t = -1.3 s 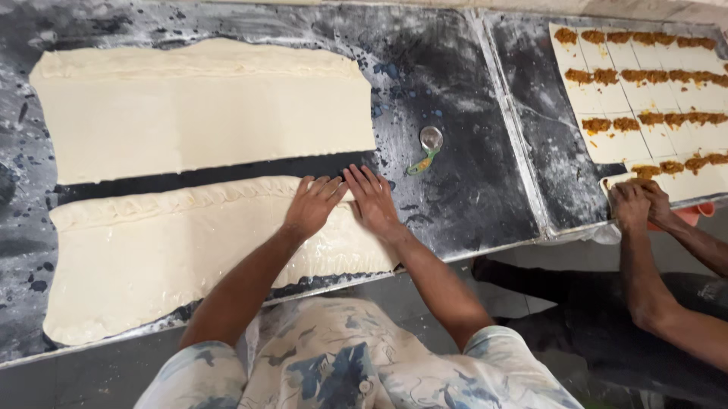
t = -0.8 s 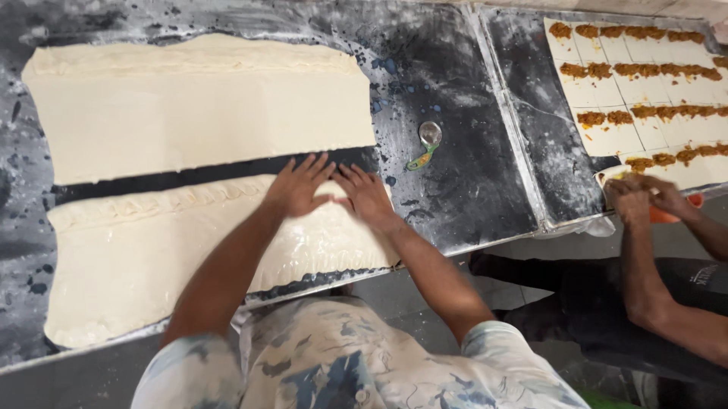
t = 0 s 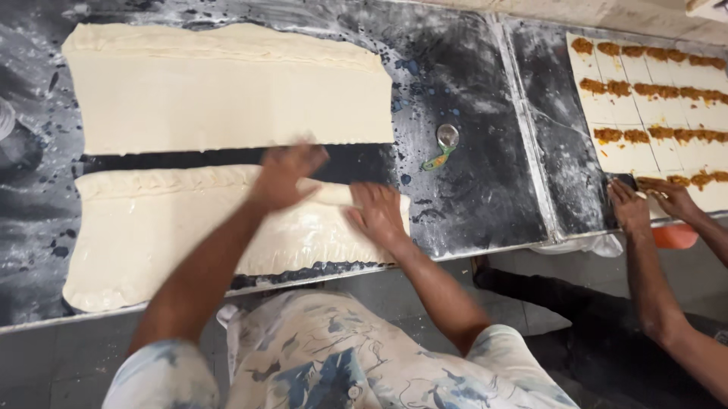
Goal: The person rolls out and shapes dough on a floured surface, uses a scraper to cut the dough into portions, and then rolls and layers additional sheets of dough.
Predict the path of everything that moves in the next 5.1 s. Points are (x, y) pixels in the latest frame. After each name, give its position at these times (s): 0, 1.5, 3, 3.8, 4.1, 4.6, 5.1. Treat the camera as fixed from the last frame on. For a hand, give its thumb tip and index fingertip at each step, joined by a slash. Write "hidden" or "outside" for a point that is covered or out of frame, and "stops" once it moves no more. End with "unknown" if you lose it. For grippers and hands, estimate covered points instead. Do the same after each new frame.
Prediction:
long dough sheet / roll: (233, 227) (252, 224) (246, 214) (250, 220) (234, 228) (201, 232) (227, 231)
white tub of orange liquid: hidden hidden outside outside outside (153, 209) (496, 185)
left hand: (314, 190)/(320, 156) (177, 188)/(196, 171) (133, 210)/(129, 170) outside outside (233, 204)/(235, 199) (278, 196)/(271, 178)
right hand: (345, 210)/(353, 181) (209, 190)/(201, 165) (186, 203)/(187, 163) (186, 206)/(203, 174) (172, 224)/(180, 190) (255, 238)/(276, 225) (486, 200)/(505, 207)

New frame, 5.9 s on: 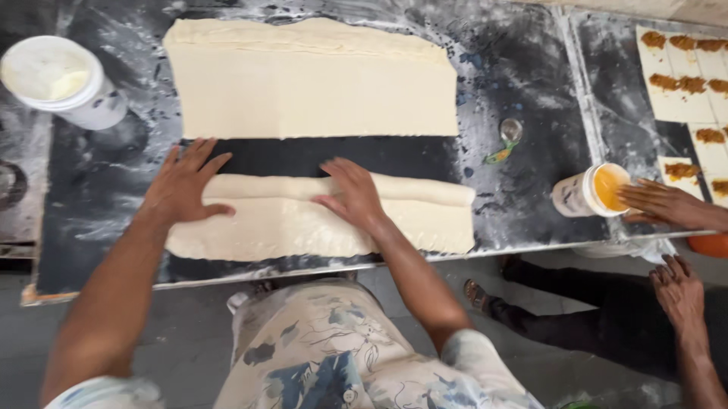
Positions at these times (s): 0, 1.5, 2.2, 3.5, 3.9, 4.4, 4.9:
long dough sheet / roll: (318, 214) (308, 228) (302, 223) (309, 237) (307, 241) (308, 219) (300, 226)
left hand: (234, 211)/(227, 153) (257, 243)/(260, 208) (358, 218)/(358, 178) (334, 258)/(351, 225) (394, 259)/(398, 208) (386, 205)/(400, 179) (394, 233)/(394, 184)
right hand: (315, 199)/(325, 166) (318, 229)/(320, 198) (373, 214)/(378, 180) (379, 261)/(373, 236) (404, 268)/(418, 222) (414, 209)/(421, 178) (396, 231)/(415, 198)

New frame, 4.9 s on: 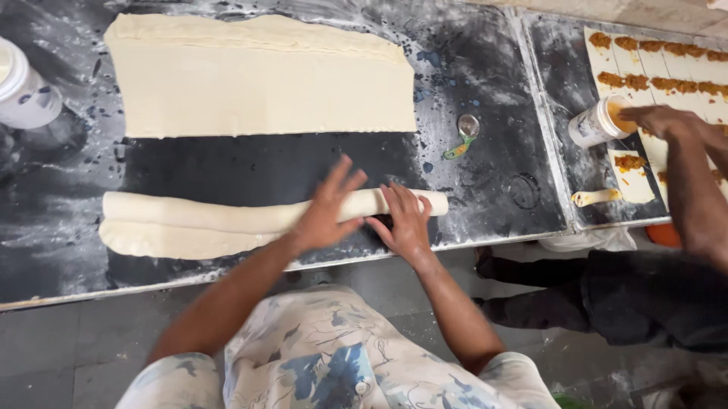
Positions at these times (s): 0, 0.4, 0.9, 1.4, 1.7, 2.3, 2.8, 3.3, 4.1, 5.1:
long dough sheet / roll: (271, 220) (273, 215) (289, 224) (278, 233) (285, 206) (268, 239) (267, 230) (259, 183) (258, 186) (261, 201)
left hand: (364, 221)/(361, 172) (210, 226)/(205, 182) (200, 247)/(201, 198) (196, 264)/(186, 222) (198, 191)/(183, 145) (201, 278)/(189, 236) (193, 248)/(188, 204) (237, 166)/(204, 131) (223, 169)/(200, 132) (201, 205)/(192, 170)
right hand: (369, 221)/(385, 188) (252, 235)/(241, 198) (227, 255)/(221, 211) (217, 263)/(225, 221) (221, 188)/(242, 151) (218, 269)/(223, 230) (210, 239)/(222, 197) (275, 152)/(297, 117) (334, 150)/(359, 116) (378, 197)/(394, 167)

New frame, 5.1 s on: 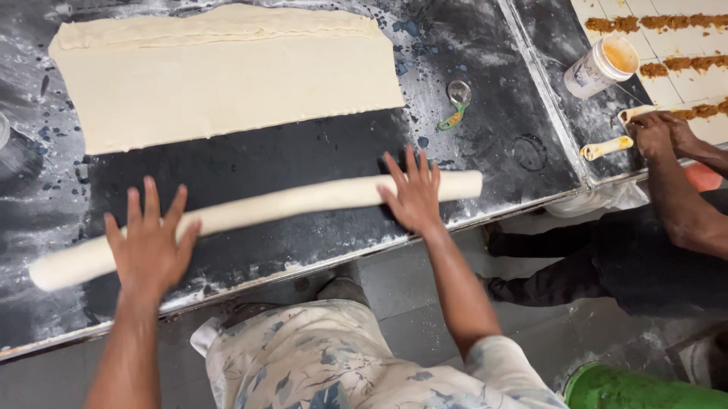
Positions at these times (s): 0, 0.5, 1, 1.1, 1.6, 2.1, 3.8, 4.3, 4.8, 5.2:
long dough sheet / roll: (259, 209) (257, 215) (265, 244) (266, 243) (280, 197) (287, 242) (244, 246) (251, 236) stops
white bucket of pale fat: (5, 130) (5, 130) (5, 130) (5, 130) (5, 130) (5, 130) (5, 130) (5, 130) outside outside
red-handled metal dough scraper: hidden hidden hidden hidden hidden hidden hidden outside (168, 220) (308, 226)
left hand: (198, 223)/(182, 188) (142, 202)/(109, 171) (166, 306)/(141, 271) (165, 319)/(137, 282) (135, 213)/(116, 183) (244, 287)/(221, 248) (70, 320)/(53, 303) (18, 297)/outside outside outside
right hand: (378, 187)/(388, 154) (411, 141)/(424, 113) (419, 224)/(425, 195) (402, 223)/(412, 193) (315, 173)/(328, 144) (401, 218)/(416, 190) unknown

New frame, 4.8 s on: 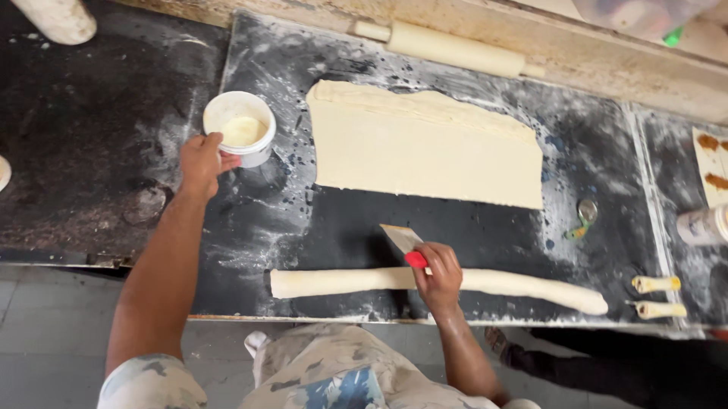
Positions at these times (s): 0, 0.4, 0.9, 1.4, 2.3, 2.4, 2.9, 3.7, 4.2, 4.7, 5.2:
white bucket of pale fat: (240, 128) (147, 140) hidden hidden (99, 186) stops
red-handled metal dough scraper: (406, 245) (489, 279) (489, 324) (393, 331) (359, 336) (357, 351) (331, 335) (352, 322) (338, 354) (321, 290) (311, 270)
left hand: (218, 133)/(225, 142) (137, 166)/(144, 163) (136, 237)/(135, 234) (256, 256)/(254, 243) (310, 283)/(304, 297) (318, 321)/(310, 342) (310, 342)/(284, 353) (263, 267)/(267, 278) (279, 260)/(283, 254) (295, 275)/(296, 268) (297, 282)/(296, 277)
right hand: (414, 255)/(420, 246) (488, 288)/(495, 283) (491, 329)/(494, 318) (403, 333)/(398, 332) (361, 349)/(373, 334) (350, 351)/(367, 335) (340, 348)/(337, 337) (353, 327)/(359, 317) (339, 354)/(349, 339) (325, 291)/(338, 277) (313, 276)/(327, 269)

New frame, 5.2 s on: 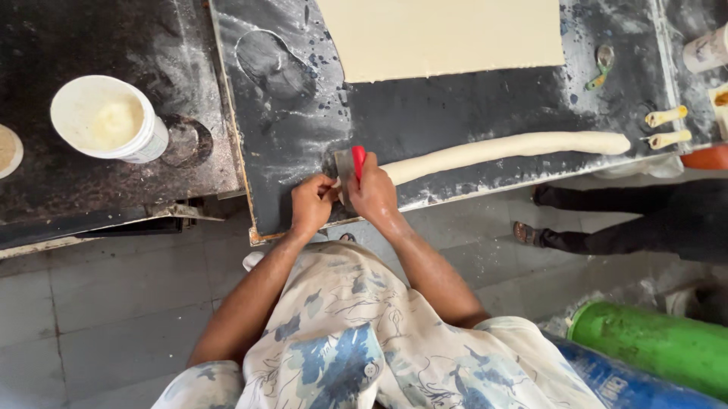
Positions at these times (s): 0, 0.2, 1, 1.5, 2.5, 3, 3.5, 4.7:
long dough sheet / roll: (478, 151) (481, 156) (488, 151) (486, 143) (493, 148) (491, 148) (499, 151) (514, 150)
red-handled metal dough scraper: (350, 172) (340, 164) (381, 171) (371, 164) (385, 166) (374, 160) (401, 160) (421, 163)
bunch of cut dough portions: hidden hidden hidden (347, 174) (348, 179) (350, 178) (363, 174) (384, 175)
left hand: (336, 188)/(334, 184) (337, 189)/(335, 184) (351, 177)/(349, 160) (355, 180)/(351, 166) (363, 180)/(359, 163) (364, 182)/(359, 166) (377, 180)/(375, 159) (395, 180)/(394, 163)
right hand: (354, 177)/(366, 168) (347, 169)/(357, 158) (389, 166)/(398, 158) (375, 162)/(386, 151) (389, 163)/(399, 154) (376, 163)/(385, 154) (405, 161)/(416, 149) (425, 164)/(435, 153)

